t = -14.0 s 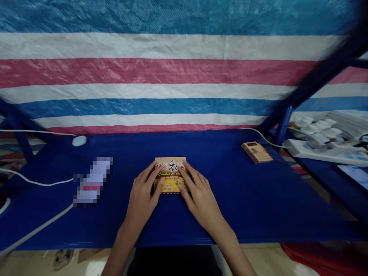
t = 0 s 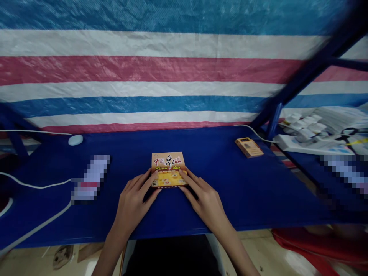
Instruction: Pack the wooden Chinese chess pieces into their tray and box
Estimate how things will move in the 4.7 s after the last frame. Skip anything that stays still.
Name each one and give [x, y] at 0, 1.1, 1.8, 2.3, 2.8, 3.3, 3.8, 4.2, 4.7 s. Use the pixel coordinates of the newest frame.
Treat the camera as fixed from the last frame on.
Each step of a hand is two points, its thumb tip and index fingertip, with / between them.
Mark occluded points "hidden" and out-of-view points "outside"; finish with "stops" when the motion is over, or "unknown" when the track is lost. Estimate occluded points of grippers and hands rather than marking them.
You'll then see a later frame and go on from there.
yellow Chinese chess box lid: [168, 169] [211, 184] [202, 173] [201, 172] stops
wooden chess piece, red character: hidden [158, 182] [158, 182] [158, 182] [158, 182] [158, 182] [158, 182] [158, 186] [168, 200]
wooden chess piece, black character: hidden [182, 180] [182, 180] [182, 180] [182, 180] [182, 180] [182, 182] [185, 184] [176, 197]
left hand: [156, 189]/[158, 172] [137, 179]/[138, 173] [154, 187]/[151, 167] [152, 187]/[156, 171] [151, 187]/[150, 166] [152, 187]/[153, 181] [157, 186]/[156, 179] [156, 193]/[156, 186] [165, 205]/[167, 193]
right hand: [185, 189]/[182, 171] [230, 190]/[227, 173] [203, 192]/[206, 170] [201, 190]/[206, 169] [201, 189]/[206, 168] [202, 185]/[203, 171] [185, 185]/[185, 177] [189, 189]/[188, 182] [181, 204]/[175, 194]

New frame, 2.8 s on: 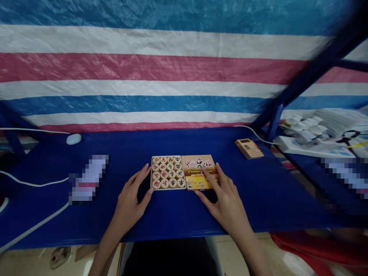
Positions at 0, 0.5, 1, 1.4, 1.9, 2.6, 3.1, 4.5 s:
wooden chess piece, red character: [156, 184] [156, 184] [157, 183] [156, 187] [166, 201] [166, 195] stops
wooden chess piece, black character: [181, 182] [181, 182] [181, 183] [184, 186] [174, 198] [174, 195] stops
wooden chess piece, red character: [164, 183] [164, 183] [164, 183] [164, 183] [164, 183] [165, 182] [165, 181] [157, 196]
wooden chess piece, black character: [173, 183] [173, 183] [173, 183] [173, 183] [173, 183] [174, 182] [175, 182] [183, 195]
left hand: [150, 188]/[148, 166] [150, 188]/[151, 182] [155, 187]/[155, 180] [154, 194]/[154, 186] [163, 207]/[165, 194] [165, 186]/[163, 181] [164, 185]/[164, 178] [156, 199]/[156, 187]
right hand: [200, 190]/[205, 169] [201, 186]/[203, 173] [184, 186]/[183, 178] [188, 190]/[187, 183] [179, 206]/[174, 195] [175, 185]/[176, 178] [176, 186]/[176, 178] [184, 200]/[185, 200]

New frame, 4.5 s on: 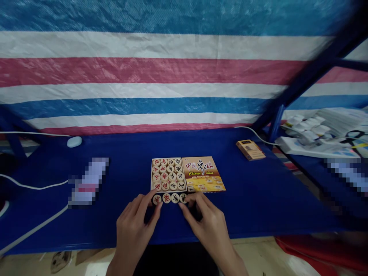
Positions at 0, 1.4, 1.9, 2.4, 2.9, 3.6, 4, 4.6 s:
wooden chess piece, red character: [164, 176] [167, 212] [167, 208] stops
wooden chess piece, black character: [173, 176] [177, 211] stops
wooden chess piece, red character: [156, 177] [156, 177] [156, 177] [156, 177] [156, 177] [156, 178] [159, 180] [156, 215]
wooden chess piece, black character: [180, 176] [180, 176] [180, 176] [180, 176] [180, 176] [180, 178] [178, 182] [190, 212]
left hand: [156, 203]/[156, 190] [163, 219]/[166, 205] [161, 215]/[163, 201] [153, 164]/[155, 163] [154, 170]/[156, 169] [166, 183]/[162, 174] [159, 185]/[160, 176] [151, 220]/[155, 205]
right hand: [185, 204]/[186, 203] [181, 220]/[176, 205] [183, 219]/[179, 206] [183, 169]/[191, 179] [182, 172]/[190, 183] [174, 181]/[176, 176] [182, 188]/[180, 180] [196, 221]/[191, 213]

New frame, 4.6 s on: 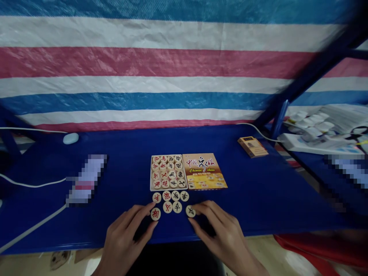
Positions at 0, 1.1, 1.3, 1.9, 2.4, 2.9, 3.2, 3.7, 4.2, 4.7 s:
wooden chess piece, red character: [155, 167] [155, 167] [155, 168] [149, 182] [144, 200] [146, 200] [147, 198] stops
wooden chess piece, black character: [178, 165] [178, 165] [178, 167] [191, 184] [196, 197] [194, 196] [193, 196] hidden hidden hidden
wooden chess piece, red character: [163, 166] [163, 166] [163, 166] [163, 166] [163, 166] [163, 166] [163, 166] [163, 166] [162, 166] [145, 206]
wooden chess piece, black character: [170, 166] [170, 166] [170, 166] [170, 166] [170, 166] [170, 166] [170, 166] [170, 166] [170, 166] [195, 201]
left hand: [151, 219]/[155, 204] [155, 172]/[152, 165] [156, 170]/[154, 165] [147, 186]/[147, 177] [141, 206]/[143, 195] [142, 206]/[143, 193] [142, 206]/[144, 192] [153, 180]/[152, 171] [161, 171]/[159, 165] [143, 212]/[143, 200]
right hand: [197, 220]/[192, 211] [186, 179]/[183, 172] [179, 172]/[179, 163] [193, 189]/[193, 178] [201, 204]/[199, 195] [201, 204]/[197, 195] [201, 204]/[197, 196] [189, 181]/[185, 174] [173, 171]/[173, 166] [199, 208]/[196, 195]

